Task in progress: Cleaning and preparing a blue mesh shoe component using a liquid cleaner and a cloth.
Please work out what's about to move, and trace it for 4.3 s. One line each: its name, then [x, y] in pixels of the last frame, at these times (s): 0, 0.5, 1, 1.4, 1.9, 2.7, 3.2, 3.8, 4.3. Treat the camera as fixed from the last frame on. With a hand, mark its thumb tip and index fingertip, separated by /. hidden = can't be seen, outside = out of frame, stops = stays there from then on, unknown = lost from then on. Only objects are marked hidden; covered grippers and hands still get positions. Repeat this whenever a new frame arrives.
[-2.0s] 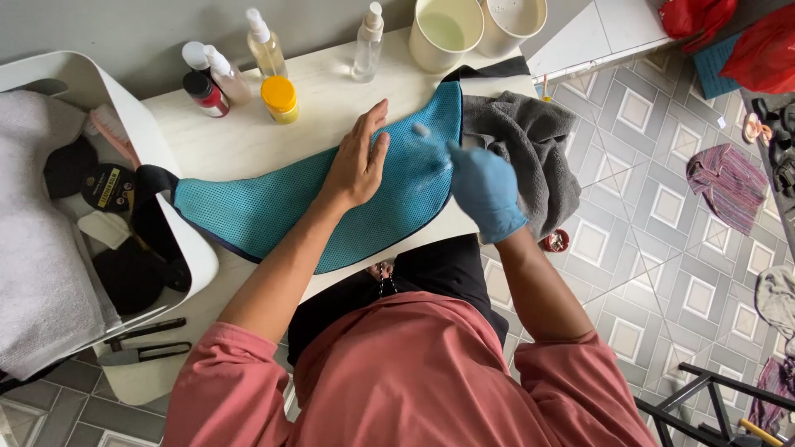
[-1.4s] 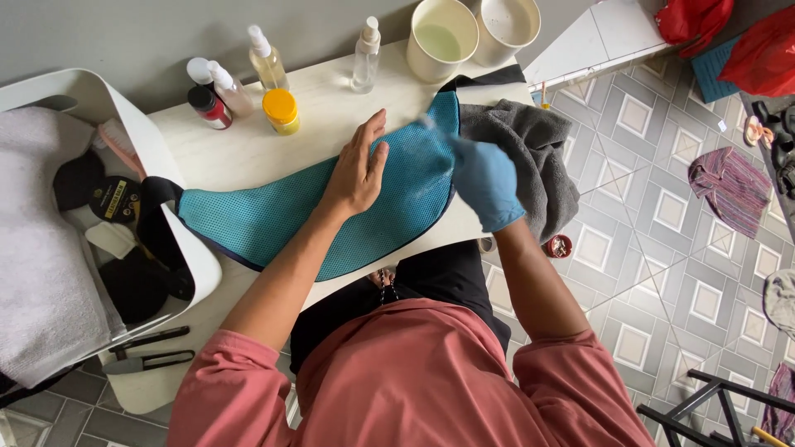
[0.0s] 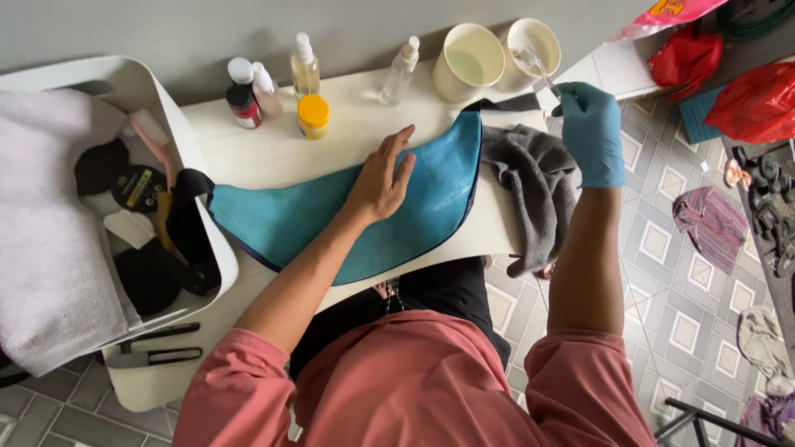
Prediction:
small white toothbrush: [543, 76] [442, 185] [477, 147] [444, 170] [482, 137] [479, 172] [460, 176] [445, 175] [477, 148]
left hand: [411, 155]/[413, 126] [409, 152]/[411, 126] [403, 144]/[405, 123] [403, 145]/[404, 122] [403, 146]/[394, 114] stops
right hand: [567, 96]/[558, 85] [459, 198]/[442, 183] [488, 160]/[482, 146] [459, 183]/[447, 169] [494, 153]/[490, 138] [493, 183]/[483, 170] [474, 190]/[461, 178] [460, 188]/[446, 174] [487, 167]/[482, 147]

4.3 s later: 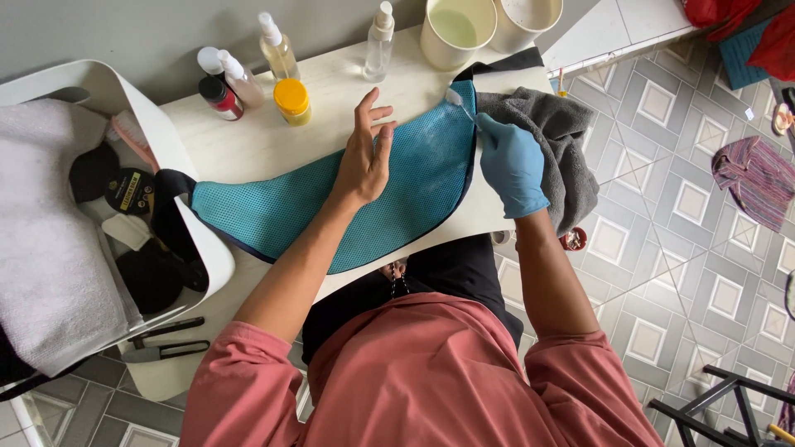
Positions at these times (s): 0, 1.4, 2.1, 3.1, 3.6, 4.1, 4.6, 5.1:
small white toothbrush: [472, 117] [441, 139] [482, 111] [444, 128] [462, 120] [467, 126] [455, 131] [485, 145]
left hand: [385, 128]/[376, 92] [384, 123]/[363, 83] [385, 125]/[365, 83] [382, 125]/[362, 82] [393, 132]/[387, 94] [401, 145]/[403, 132] [404, 144]/[406, 137] [407, 142]/[399, 111]
right hand: [483, 137]/[478, 115] [458, 153]/[445, 136] [495, 131]/[483, 116] [456, 139]/[442, 128] [477, 131]/[464, 117] [483, 140]/[473, 123] [466, 141]/[459, 128] [490, 169]/[495, 141]

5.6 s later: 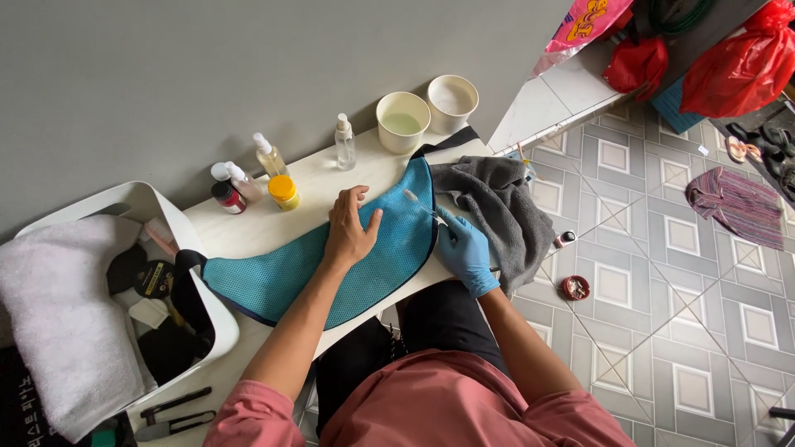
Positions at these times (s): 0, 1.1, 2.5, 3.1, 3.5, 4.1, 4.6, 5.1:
small white toothbrush: [429, 210] [427, 210] [434, 208] [440, 209] [435, 214] [439, 184] [423, 195] [423, 193]
left hand: [378, 212]/[367, 189] [378, 209]/[367, 190] [378, 210]/[368, 190] [378, 208]/[369, 188] [387, 217]/[372, 190] [399, 234]/[375, 189] stops
right hand: [440, 227]/[435, 208] [442, 229]/[437, 211] [445, 228]/[441, 208] [453, 230]/[448, 213] [451, 225]/[442, 211] [453, 194]/[446, 184] [438, 205]/[432, 199] [436, 198]/[427, 190]

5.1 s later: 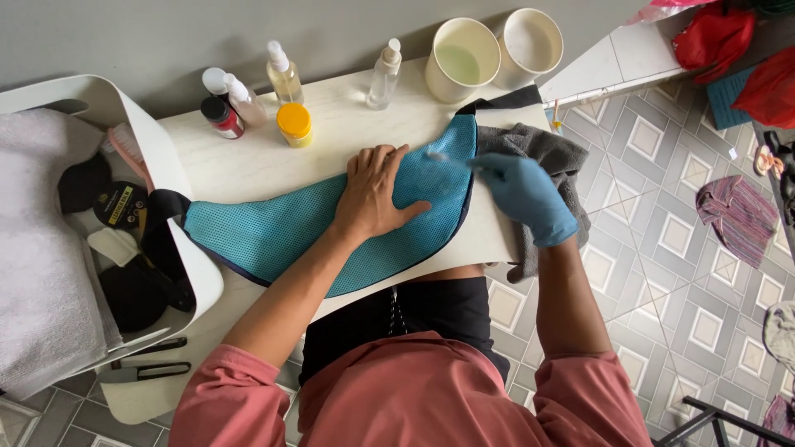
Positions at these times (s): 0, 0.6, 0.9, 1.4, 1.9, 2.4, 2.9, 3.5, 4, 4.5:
small white toothbrush: [462, 161] [458, 180] [461, 170] [456, 160] [486, 155] [498, 161] [487, 191] [484, 200] [493, 184] [478, 191]
right hand: [477, 172]/[468, 158] [481, 192]/[470, 176] [477, 181]/[465, 166] [470, 168]/[459, 151] [502, 173]/[492, 159] [511, 174]/[502, 159] [504, 204]/[496, 192] [503, 213]/[492, 201] [510, 194]/[502, 180] [486, 207]/[482, 188]

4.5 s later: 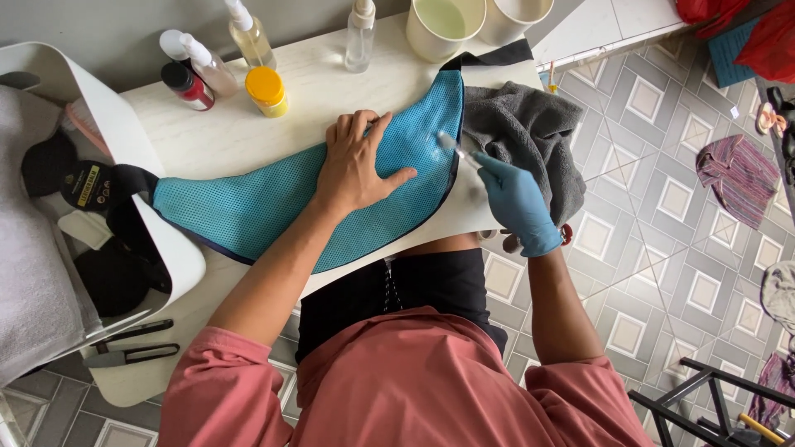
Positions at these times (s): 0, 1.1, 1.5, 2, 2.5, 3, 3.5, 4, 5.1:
small white toothbrush: [467, 156] [430, 165] [457, 129] [436, 151] [455, 129] [432, 151] [453, 134] [540, 11] [439, 154]
right hand: [477, 172]/[471, 153] [443, 180]/[428, 162] [466, 144]/[449, 131] [450, 167]/[434, 150] [464, 147]/[454, 127] [451, 170]/[436, 150] [458, 149]/[452, 131] [551, 26]/[545, 13] [456, 164]/[444, 150]

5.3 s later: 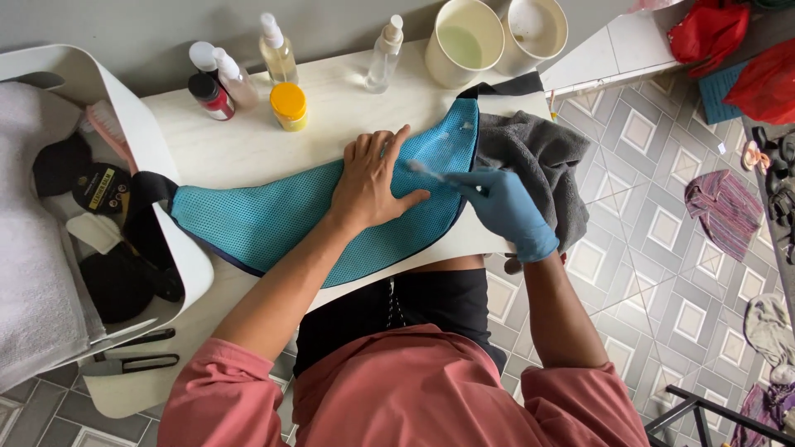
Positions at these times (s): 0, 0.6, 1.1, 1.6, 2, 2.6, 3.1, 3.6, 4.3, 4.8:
small white toothbrush: [442, 179] [440, 159] [479, 128] [452, 158] [476, 160] [472, 150] [452, 153] [443, 154] [459, 145] [445, 151]
left hand: [427, 194]/[408, 127] [427, 196]/[408, 129] [429, 199]/[408, 131] [431, 200]/[412, 131] [432, 199]/[411, 131] [430, 200]/[407, 130] [428, 198]/[407, 131] [427, 196]/[410, 133] [426, 196]/[413, 141] [429, 198]/[414, 142]
right hand: [456, 190]/[442, 174] [451, 173]/[441, 159] [483, 143]/[480, 129] [468, 169]/[459, 156] [487, 174]/[479, 159] [481, 167]/[475, 149] [466, 168]/[456, 154] [460, 175]/[447, 154] [474, 165]/[461, 144] [460, 169]/[448, 150]

